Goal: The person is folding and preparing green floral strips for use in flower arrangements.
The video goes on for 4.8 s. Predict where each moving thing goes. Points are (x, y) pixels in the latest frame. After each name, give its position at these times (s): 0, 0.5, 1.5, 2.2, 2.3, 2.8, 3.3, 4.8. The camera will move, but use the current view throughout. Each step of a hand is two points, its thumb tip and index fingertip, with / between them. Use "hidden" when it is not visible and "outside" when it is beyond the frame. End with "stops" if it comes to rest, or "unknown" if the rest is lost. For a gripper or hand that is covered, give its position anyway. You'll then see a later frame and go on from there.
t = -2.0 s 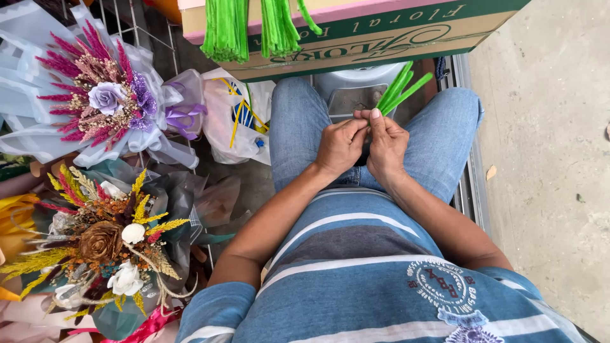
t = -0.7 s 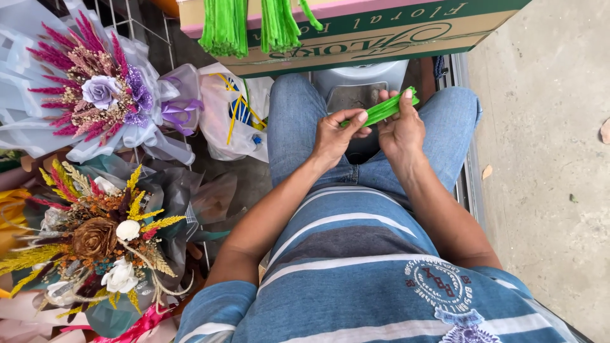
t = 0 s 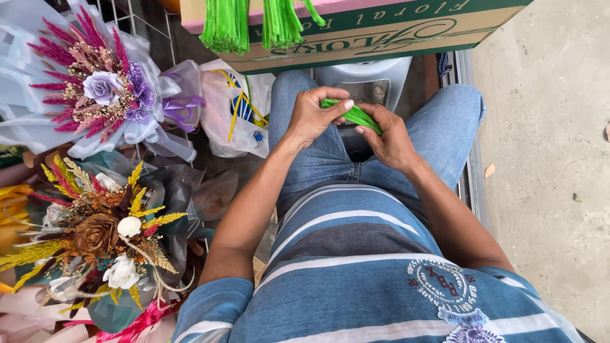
folded green pipe-cleaner leaf: (355, 115) (356, 114) (355, 109) (349, 105) (350, 105) (352, 103) (359, 110) (357, 105)
left hand: (352, 104)/(347, 93) (359, 102)/(356, 94) (361, 98)/(356, 91) (361, 92)/(374, 105) (350, 77)/(369, 96) (365, 108)/(371, 125) (366, 112)/(371, 106) (356, 97)/(369, 94)
right hand: (355, 128)/(354, 104) (366, 115)/(359, 113) (355, 122)/(351, 122) (354, 121)/(350, 139) (355, 122)/(346, 134) (360, 127)/(353, 133) (367, 121)/(354, 131) (362, 121)/(352, 135)

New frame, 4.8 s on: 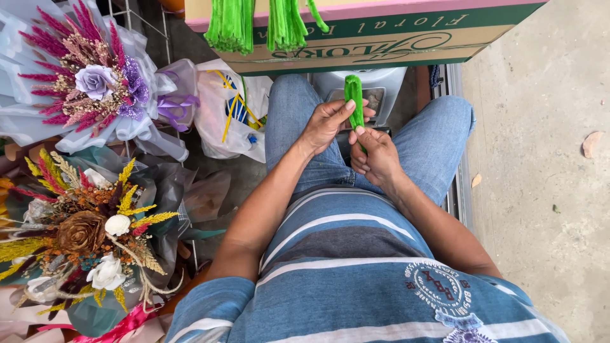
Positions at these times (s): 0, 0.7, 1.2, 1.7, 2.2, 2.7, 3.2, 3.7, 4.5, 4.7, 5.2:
folded green pipe-cleaner leaf: (356, 110) (347, 123) (355, 127) (363, 131) (358, 123) (355, 122) (366, 137) (358, 118) (357, 135) (357, 139) (365, 120)
left hand: (355, 102)/(367, 100) (335, 93)/(326, 68) (360, 141)/(353, 143) (360, 133)/(355, 141) (354, 128)/(361, 126) (350, 127)/(355, 124) (354, 140)/(355, 145) (351, 122)/(356, 120) (356, 129)/(359, 134) (351, 139)/(351, 142) (354, 143)/(348, 149)
right hand: (360, 126)/(349, 139) (361, 138)/(361, 154) (363, 139)/(369, 153) (367, 133)/(366, 141) (374, 118)/(375, 117) (365, 123)/(368, 121) (364, 130)/(363, 128) (361, 123)/(361, 124) (365, 122)/(363, 139) (356, 148)/(360, 138) (361, 147)/(359, 153)

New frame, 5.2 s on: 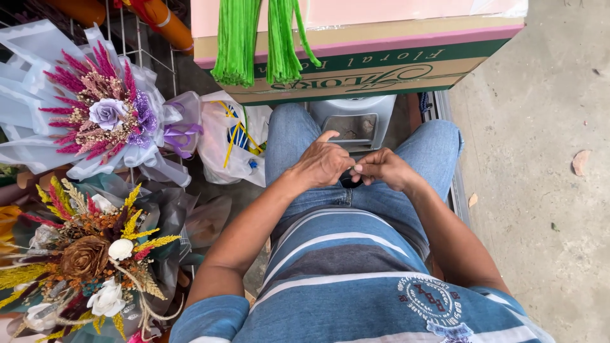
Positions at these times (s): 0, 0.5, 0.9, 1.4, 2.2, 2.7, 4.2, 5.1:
folded green pipe-cleaner leaf: (359, 143) (365, 126) (350, 124) (342, 139) (347, 133) (348, 133) (359, 145) (374, 125)
left hand: (349, 165)/(343, 171) (342, 129)/(348, 118) (362, 137)/(364, 140) (333, 110)/(345, 118) (354, 119)/(356, 126) (340, 102)/(353, 102) (367, 149)/(367, 145) (359, 143)/(363, 147)
right hand: (356, 169)/(354, 174) (362, 155)/(363, 151) (350, 157)/(351, 151) (350, 162)/(348, 161) (354, 156)/(346, 169) (361, 155)/(350, 165) (367, 121)/(362, 120) (352, 137)/(356, 113)

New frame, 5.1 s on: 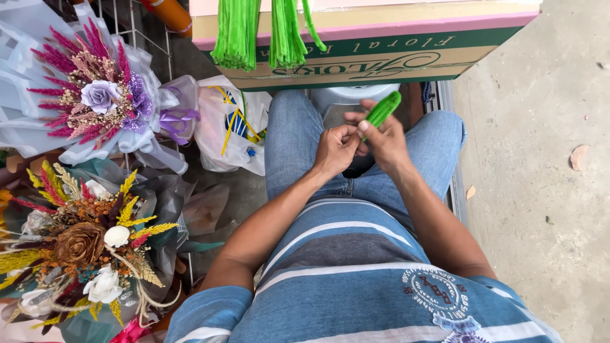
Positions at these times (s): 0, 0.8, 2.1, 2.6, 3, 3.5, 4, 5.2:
folded green pipe-cleaner leaf: (379, 113) (382, 116) (348, 119) (344, 119) (352, 104) (363, 115) (362, 107) outside
left hand: (364, 132)/(367, 136) (365, 140)/(372, 142) (343, 93)/(346, 101) (339, 84)/(341, 97) (374, 130)/(370, 132) (373, 138)/(377, 143) (373, 140)/(376, 140) (343, 147)/(346, 143)
right hand: (357, 125)/(362, 100) (397, 89)/(381, 100) (352, 144)/(350, 146) (348, 150)/(345, 144) (353, 139)/(351, 140) (355, 146)/(355, 156) (356, 143)/(350, 148) outside

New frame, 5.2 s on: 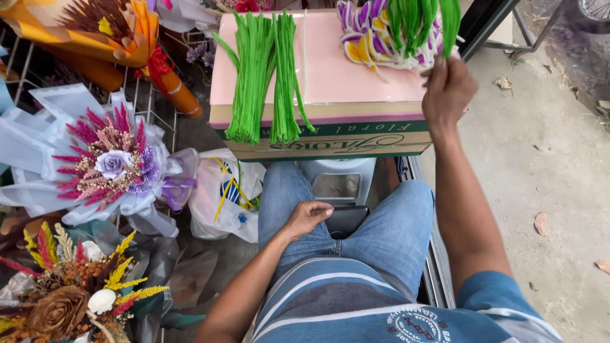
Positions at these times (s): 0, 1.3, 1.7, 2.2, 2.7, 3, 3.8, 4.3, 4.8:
right hand: (443, 54)/(430, 64) (263, 75)/(292, 88) (285, 87)/(290, 89) (292, 81)/(299, 73) (297, 79)/(303, 74) (302, 71)/(308, 69) (291, 74)/(300, 78) (291, 74)/(301, 71) (298, 71)/(305, 69)

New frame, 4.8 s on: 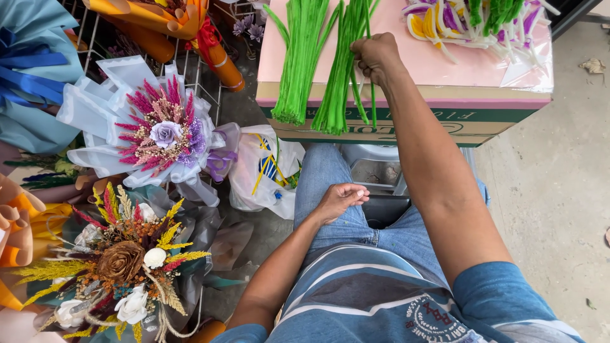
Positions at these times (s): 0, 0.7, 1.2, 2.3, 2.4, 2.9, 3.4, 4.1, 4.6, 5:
pair of long green pipe cleaners: (369, 61) (405, 67) (393, 153) (381, 157) (384, 155) (381, 153) (384, 151) (393, 142) (399, 146) (388, 153)
left hand: (363, 194)/(368, 190) (363, 194)/(368, 190) (397, 196)/(393, 206) (392, 193)/(398, 180) (393, 195)/(400, 182) (391, 195)/(399, 185) (390, 204)/(399, 198) (394, 206)/(401, 202) (400, 199)/(397, 205) (397, 203)/(396, 207)
right hand: (353, 47)/(360, 46) (401, 21)/(391, 27) (388, 153)/(382, 147) (384, 221)/(394, 202) (383, 220)/(391, 204) (383, 221)/(394, 206) (376, 225)/(386, 218) (386, 221)/(390, 214) (389, 216)/(396, 211) (388, 219)/(397, 211)

